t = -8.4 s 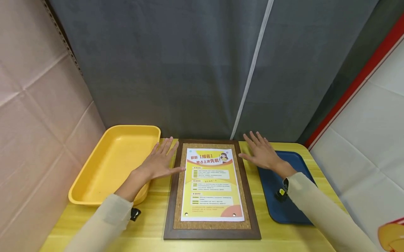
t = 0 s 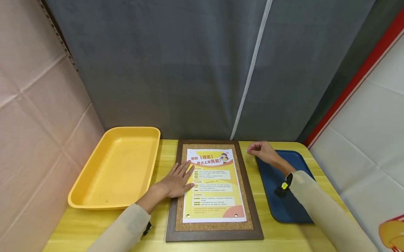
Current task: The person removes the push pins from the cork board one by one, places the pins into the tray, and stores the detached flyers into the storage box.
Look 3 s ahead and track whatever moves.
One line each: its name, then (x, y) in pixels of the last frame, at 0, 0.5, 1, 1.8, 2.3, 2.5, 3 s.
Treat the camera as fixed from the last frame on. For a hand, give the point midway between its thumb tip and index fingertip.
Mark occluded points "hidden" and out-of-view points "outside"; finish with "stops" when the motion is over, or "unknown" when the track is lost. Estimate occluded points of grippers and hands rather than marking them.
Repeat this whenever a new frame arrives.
pale blue push pin: (247, 152) (260, 155) (265, 158) (264, 160) (264, 160) (264, 160) hidden
right hand: (249, 153) (261, 156) (267, 160) (268, 160) (261, 155) (256, 155) (244, 153)

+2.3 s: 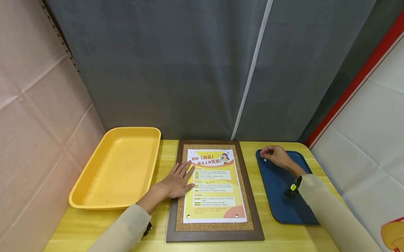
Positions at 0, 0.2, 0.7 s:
right hand: (262, 156) (256, 155) (245, 153)

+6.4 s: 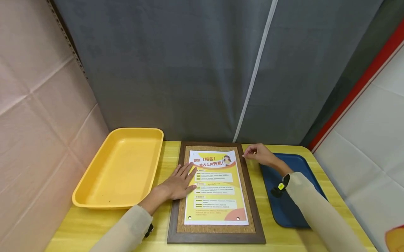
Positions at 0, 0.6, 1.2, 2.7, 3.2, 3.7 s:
pink push pin: (244, 155) (260, 158) (272, 163) stops
right hand: (245, 157) (262, 160) (275, 164) (273, 165) (258, 166) (238, 175)

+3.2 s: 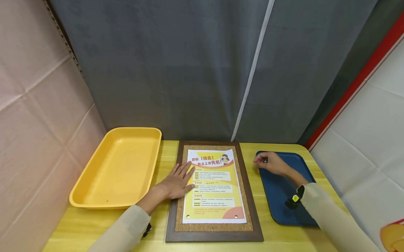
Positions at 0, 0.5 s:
right hand: (256, 165) (236, 174)

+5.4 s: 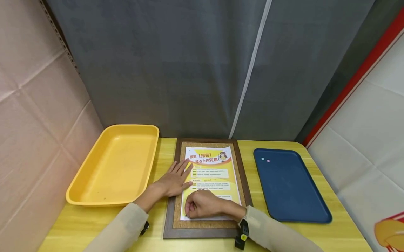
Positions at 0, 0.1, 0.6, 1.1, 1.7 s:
gold push pin: (186, 214) (186, 214) (189, 209) (197, 201) (211, 188)
right hand: (189, 217) (189, 216) (192, 212) (199, 202) (213, 190)

